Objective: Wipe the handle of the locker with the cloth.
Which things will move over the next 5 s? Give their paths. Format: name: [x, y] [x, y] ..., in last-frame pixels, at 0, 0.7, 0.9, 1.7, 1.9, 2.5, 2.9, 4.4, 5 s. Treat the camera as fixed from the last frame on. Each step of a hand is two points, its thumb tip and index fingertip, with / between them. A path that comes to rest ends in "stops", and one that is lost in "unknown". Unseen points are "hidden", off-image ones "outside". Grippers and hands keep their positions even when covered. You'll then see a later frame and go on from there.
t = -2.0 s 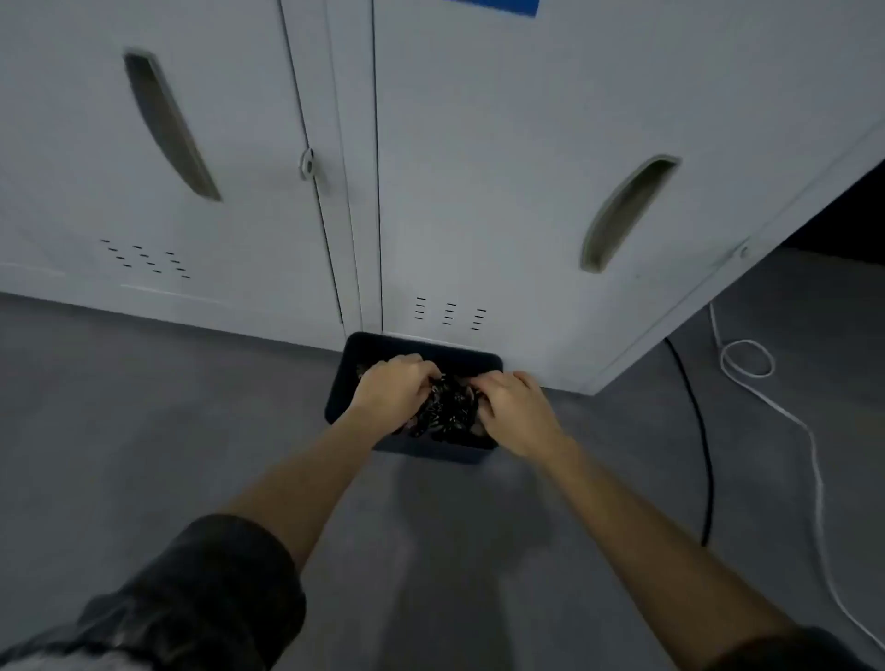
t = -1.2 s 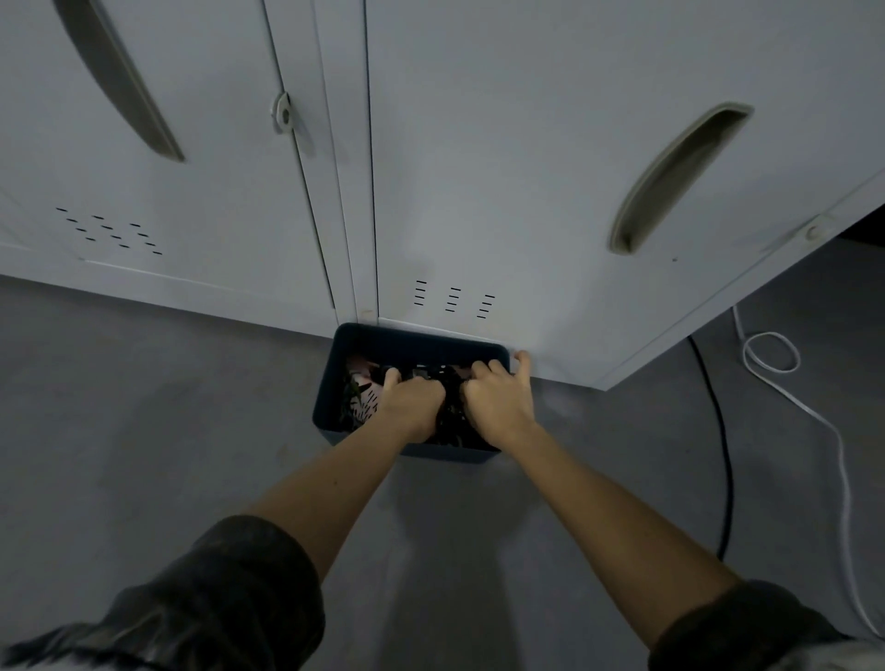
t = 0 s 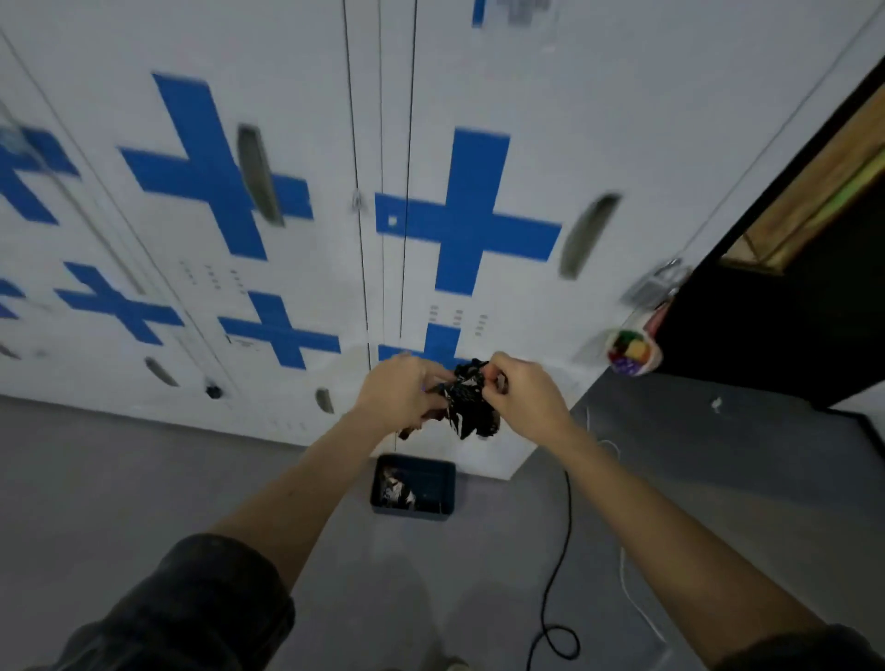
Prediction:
left hand: [449, 397]/[450, 375] outside unknown
right hand: [488, 384]/[493, 385] outside unknown

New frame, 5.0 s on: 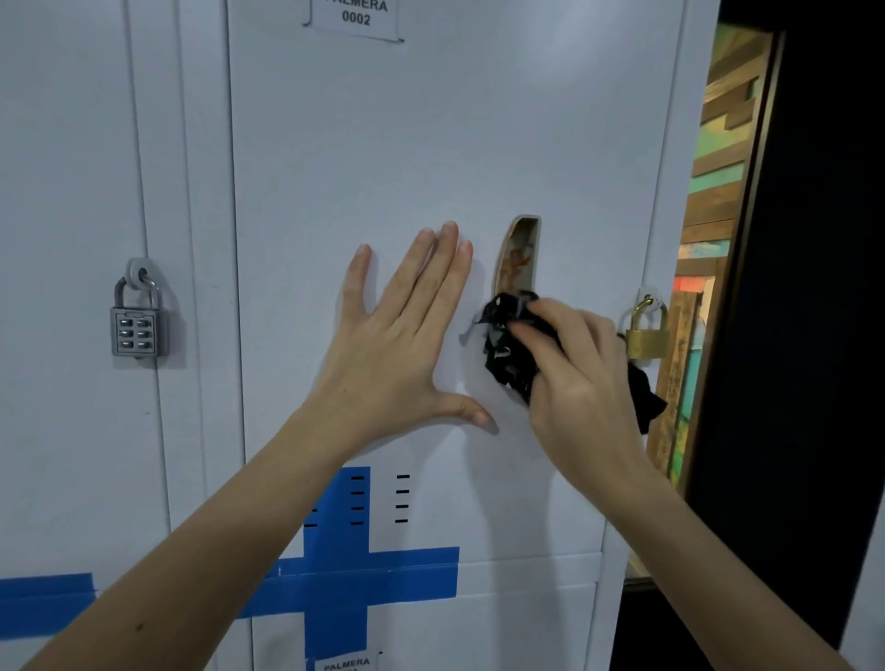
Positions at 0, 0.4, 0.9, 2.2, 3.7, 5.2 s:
black patterned cloth: [532, 357] [527, 349] [532, 337] [543, 302] [537, 297] [607, 303]
right hand: [546, 344]/[524, 312] [531, 343]/[516, 311] [537, 326]/[513, 299] [554, 297]/[529, 271] [573, 289]/[538, 240] [536, 304]/[543, 290]

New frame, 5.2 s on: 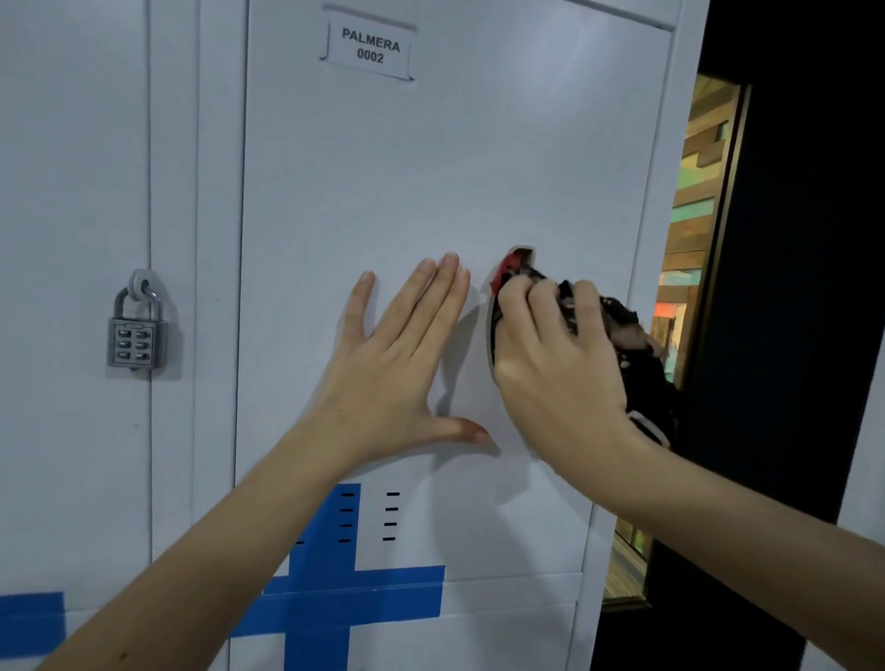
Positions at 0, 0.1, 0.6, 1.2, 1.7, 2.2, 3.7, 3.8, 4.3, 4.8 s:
black patterned cloth: [595, 332] [600, 365] [615, 307] [530, 396] [533, 360] [521, 421] [530, 406] [529, 371] [516, 427] [549, 462]
left hand: [497, 431]/[447, 271] [498, 428]/[448, 271] [497, 429]/[449, 271] [504, 428]/[451, 270] [502, 431]/[449, 273] [500, 428]/[448, 270] [500, 427]/[450, 267] [503, 428]/[448, 268] [488, 448]/[447, 273] [491, 450]/[445, 271]
right hand: [530, 330]/[535, 316] [524, 354]/[537, 352] [548, 277]/[542, 289] [563, 384]/[522, 372] [550, 347]/[535, 312] [527, 378]/[532, 379] [514, 338]/[536, 336] [526, 292]/[546, 292] [515, 375]/[515, 365] [559, 399]/[564, 380]

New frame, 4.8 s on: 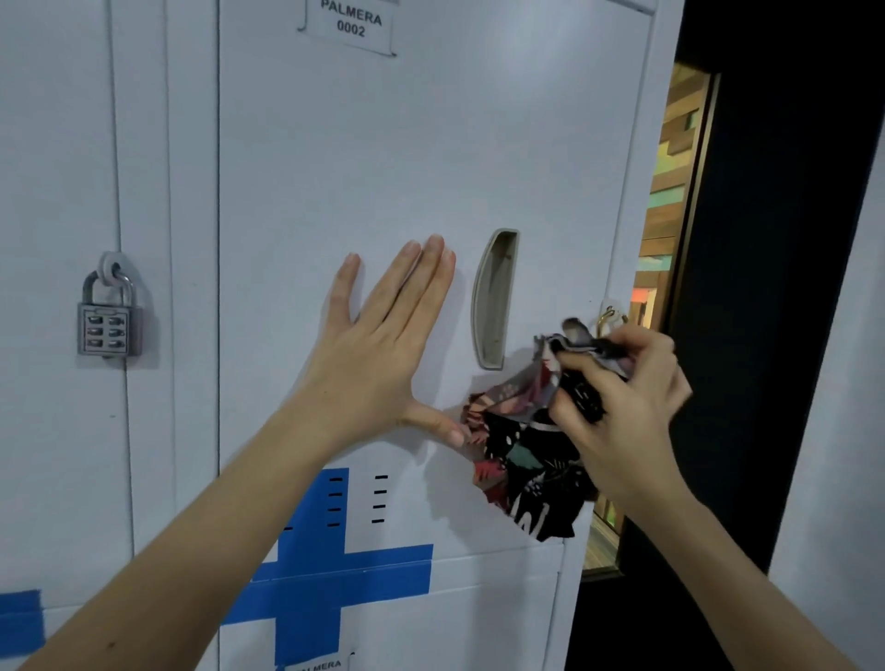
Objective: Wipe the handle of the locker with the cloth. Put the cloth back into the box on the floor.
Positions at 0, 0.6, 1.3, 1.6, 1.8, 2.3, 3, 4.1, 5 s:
black patterned cloth: [534, 440] [493, 389] [484, 372] [477, 356] [489, 400] [478, 435] [454, 509] outside outside
left hand: [478, 431]/[430, 254] [476, 431]/[431, 256] [478, 432]/[434, 258] [479, 430]/[433, 252] [478, 431]/[429, 253] [479, 437]/[434, 253] [480, 461]/[456, 328] outside outside
right hand: [544, 379]/[547, 361] [495, 325]/[500, 310] [506, 299]/[518, 302] [502, 307]/[503, 282] [505, 345]/[507, 336] [508, 361]/[517, 362] [509, 427]/[507, 426] outside outside

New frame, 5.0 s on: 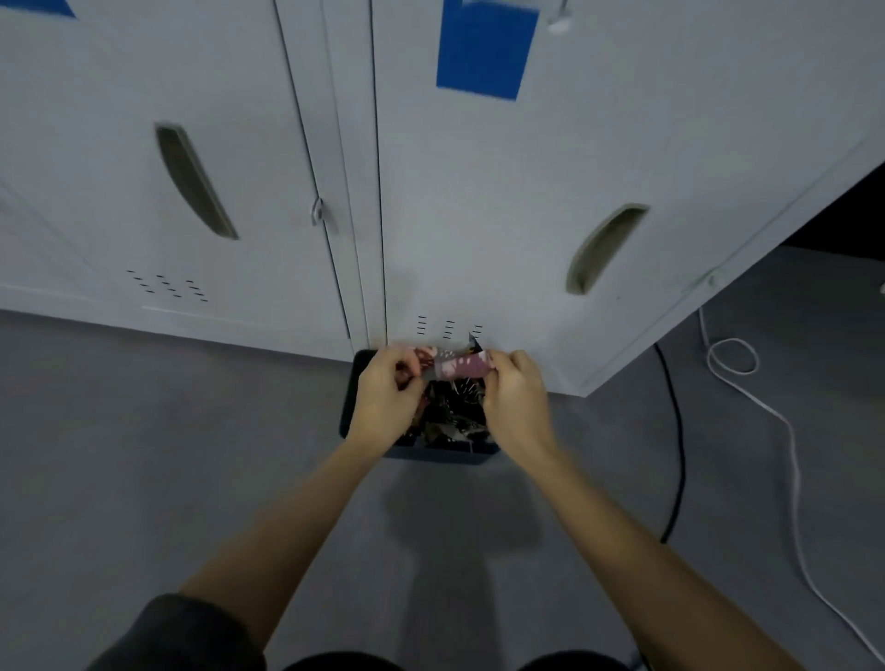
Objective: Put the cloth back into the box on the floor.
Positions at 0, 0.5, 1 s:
left hand: [422, 372]/[421, 369] [443, 420]/[446, 383] [436, 439]/[430, 408]
right hand: [495, 369]/[485, 353] [474, 426]/[469, 390] [450, 444]/[459, 435]

